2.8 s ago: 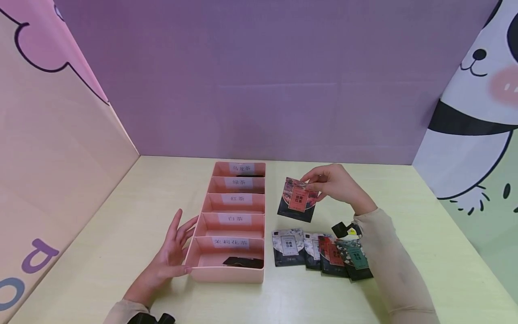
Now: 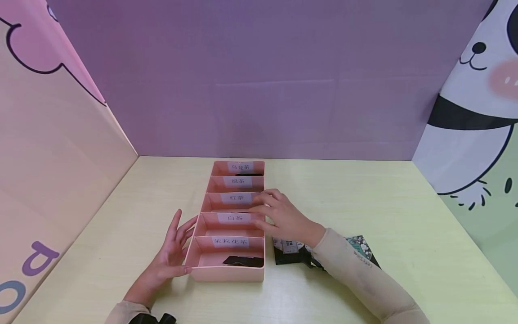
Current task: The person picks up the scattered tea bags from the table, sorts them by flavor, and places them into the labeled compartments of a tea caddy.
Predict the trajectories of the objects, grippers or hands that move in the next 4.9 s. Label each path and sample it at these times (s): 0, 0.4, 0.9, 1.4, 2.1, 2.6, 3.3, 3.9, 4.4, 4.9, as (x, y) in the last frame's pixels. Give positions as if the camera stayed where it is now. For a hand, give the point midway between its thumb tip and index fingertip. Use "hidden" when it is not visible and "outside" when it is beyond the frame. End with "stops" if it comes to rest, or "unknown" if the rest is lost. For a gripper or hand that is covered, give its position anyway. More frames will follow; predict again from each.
teal and black tea bag: (361, 248) (361, 248) (361, 248) (361, 248) (360, 250) (364, 252) (340, 227) (315, 202) (291, 198) (268, 200)
right hand: (245, 215) (267, 214) (304, 219) (329, 235) (341, 246) (350, 234) (331, 210) (313, 188) (291, 184) (270, 187)

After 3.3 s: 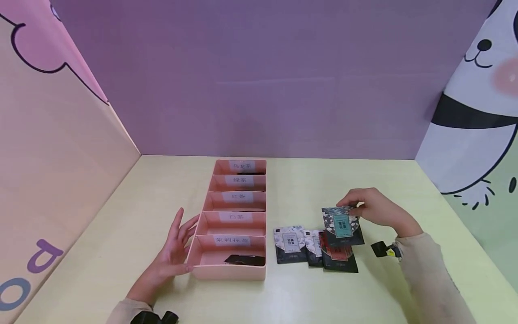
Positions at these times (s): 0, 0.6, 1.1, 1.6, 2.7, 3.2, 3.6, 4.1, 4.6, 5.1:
teal and black tea bag: (342, 226) (317, 201) (293, 197) (270, 199) (212, 260) (211, 258) (217, 257) stops
right hand: (333, 209) (314, 187) (292, 183) (272, 186) (217, 258) (216, 269) (220, 267) (250, 241) (296, 230) (323, 237)

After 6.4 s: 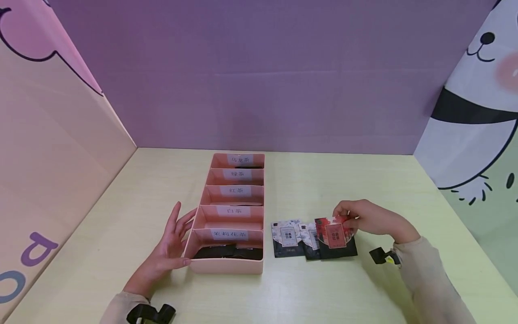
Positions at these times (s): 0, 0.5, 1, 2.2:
red and black tea bag: (336, 237) (323, 217) (301, 204) (236, 188)
right hand: (330, 221) (320, 204) (301, 192) (244, 184)

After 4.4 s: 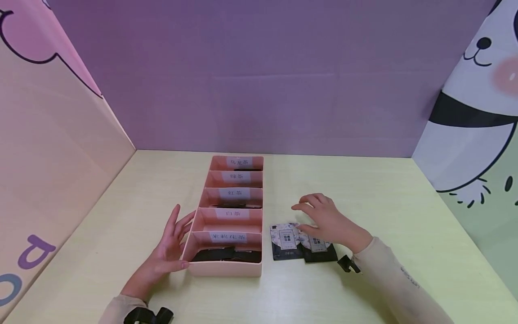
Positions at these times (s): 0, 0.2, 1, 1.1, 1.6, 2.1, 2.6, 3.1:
white and black tea bag: (318, 246) (318, 246) (320, 243) (321, 243) (321, 243) (314, 226) (291, 203) (253, 199)
right hand: (289, 216) (298, 224) (309, 236) (310, 236) (317, 228) (312, 212) (293, 191) (259, 191)

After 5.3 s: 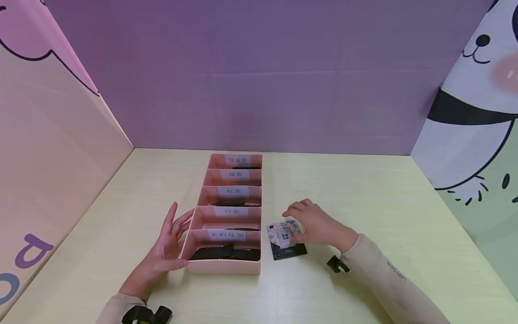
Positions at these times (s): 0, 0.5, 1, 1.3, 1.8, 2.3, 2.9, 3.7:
white and black tea bag: (287, 239) (286, 239) (289, 230) (292, 221) (290, 211) (277, 206) (243, 201) (222, 227)
right hand: (279, 227) (281, 232) (288, 216) (292, 209) (292, 199) (277, 190) (249, 192) (221, 228)

